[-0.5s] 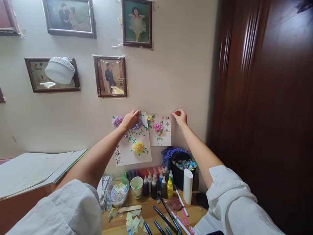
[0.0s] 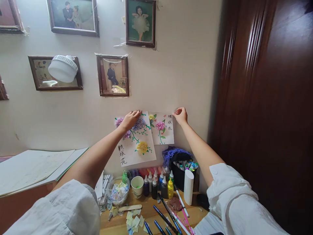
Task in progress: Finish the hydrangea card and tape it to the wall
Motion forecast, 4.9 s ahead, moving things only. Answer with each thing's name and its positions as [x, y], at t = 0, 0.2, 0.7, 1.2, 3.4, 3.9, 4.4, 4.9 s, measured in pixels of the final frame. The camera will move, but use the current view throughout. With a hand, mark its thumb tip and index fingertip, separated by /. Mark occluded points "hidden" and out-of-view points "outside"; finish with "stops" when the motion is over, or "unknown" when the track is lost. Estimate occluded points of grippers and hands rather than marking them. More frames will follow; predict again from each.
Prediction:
left hand: [137, 118]/[143, 113] [136, 119]/[143, 113] [111, 120]/[109, 116] [116, 128]/[114, 127] [115, 126]/[113, 125] [113, 129]/[116, 129] [95, 233]/[99, 219] outside
right hand: [172, 113]/[178, 110] [173, 113]/[177, 110] [164, 113]/[166, 111] [168, 114]/[170, 111] [174, 112]/[178, 114] [175, 110]/[176, 110] [182, 117]/[177, 114] outside

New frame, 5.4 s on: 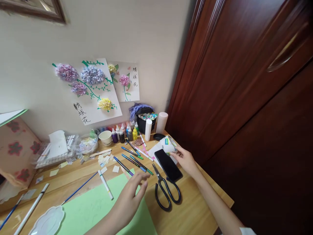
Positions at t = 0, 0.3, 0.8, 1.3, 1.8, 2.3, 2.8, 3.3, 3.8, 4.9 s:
roll of clear tape: [169, 145] [145, 160] [140, 164] [140, 165] [139, 165] [139, 166] [138, 166] [139, 165] [138, 164] [140, 169]
left hand: [148, 182]/[152, 176] [149, 168]/[151, 162] [145, 168]/[146, 169] [146, 169]/[145, 166] [146, 172]/[145, 171] [146, 173]/[143, 176] [146, 174]/[144, 177] [147, 175]/[145, 180] [145, 175]/[143, 176] [149, 174]/[147, 169]
right hand: [170, 153]/[169, 152] [150, 172]/[149, 171] [150, 172]/[148, 165] [150, 178]/[148, 168] [151, 175]/[152, 170] [151, 175]/[152, 172] [151, 171]/[151, 171] [153, 171]/[153, 172] [153, 171]/[152, 174] [150, 173]/[151, 175]

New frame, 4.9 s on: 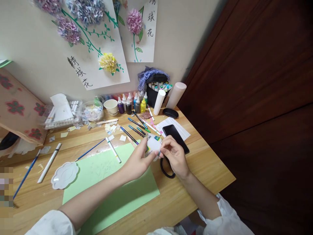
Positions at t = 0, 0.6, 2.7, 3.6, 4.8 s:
large hydrangea card: [88, 36] [88, 36] [89, 54] hidden [77, 41]
roll of clear tape: [154, 145] [136, 161] hidden hidden [126, 169]
left hand: [159, 149]/[157, 143] [133, 172]/[133, 158] [36, 26]/[36, 25] unknown
right hand: [161, 147]/[161, 150] [154, 125]/[152, 125] outside outside [136, 190]/[127, 182]

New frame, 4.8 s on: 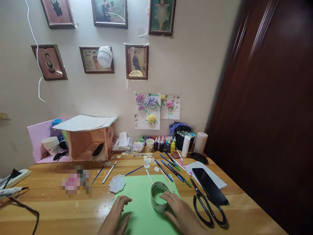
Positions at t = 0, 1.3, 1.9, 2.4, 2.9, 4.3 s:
roll of clear tape: [160, 196] [107, 118] stops
thin blue paintbrush: [134, 170] [134, 170] [134, 170] [134, 170] [134, 170] [124, 172]
white flower-shaped palette dish: [117, 184] [117, 184] [117, 184] hidden hidden [112, 192]
left hand: [128, 215]/[134, 203] [122, 178]/[127, 163] [193, 208]/[210, 201] [159, 153]/[159, 151] [133, 164]/[135, 162] [115, 197]/[111, 184]
right hand: [170, 215]/[163, 203] [119, 113]/[117, 113] [132, 118]/[130, 119] unknown

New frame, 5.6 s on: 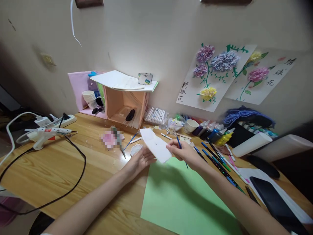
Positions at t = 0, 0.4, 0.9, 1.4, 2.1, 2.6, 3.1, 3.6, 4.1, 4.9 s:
thin blue paintbrush: [181, 149] [174, 166] [167, 167] [168, 171] [167, 172] [167, 173] [175, 160] [159, 123] [153, 133] [153, 133]
white tissue: [156, 145] [160, 166] [159, 162] [148, 155] [151, 159] [155, 162] [159, 165] [150, 131] stops
left hand: [146, 146]/[156, 149] [159, 164]/[160, 165] [161, 172]/[164, 167] [156, 164]/[153, 161] [162, 170]/[158, 163] unknown
right hand: [166, 145]/[168, 149] [176, 169]/[174, 174] [171, 173]/[170, 181] [172, 176]/[170, 178] [172, 176]/[168, 181] [170, 175]/[167, 186] [167, 158]/[165, 164] [157, 124]/[156, 121] [150, 103]/[148, 103] [146, 85]/[148, 88]

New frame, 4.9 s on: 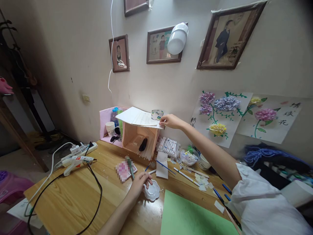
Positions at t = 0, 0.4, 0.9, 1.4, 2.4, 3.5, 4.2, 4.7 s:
green paper sheet: [167, 122] [167, 122] [167, 122] [167, 122] [167, 122] [139, 120] [139, 120] [146, 122]
left hand: [151, 174]/[151, 178] [152, 173]/[152, 177] [153, 132]/[155, 133] [146, 117]/[146, 117] [146, 122]/[146, 125] [151, 124]/[154, 125] [144, 128]/[148, 130] [118, 138]/[124, 130]
right hand: [160, 124]/[161, 126] [158, 126]/[160, 127] [161, 121]/[160, 124] [160, 119]/[161, 120] [160, 121]/[159, 124] [161, 118]/[159, 120] [160, 118]/[160, 121] [165, 126]/[160, 122]

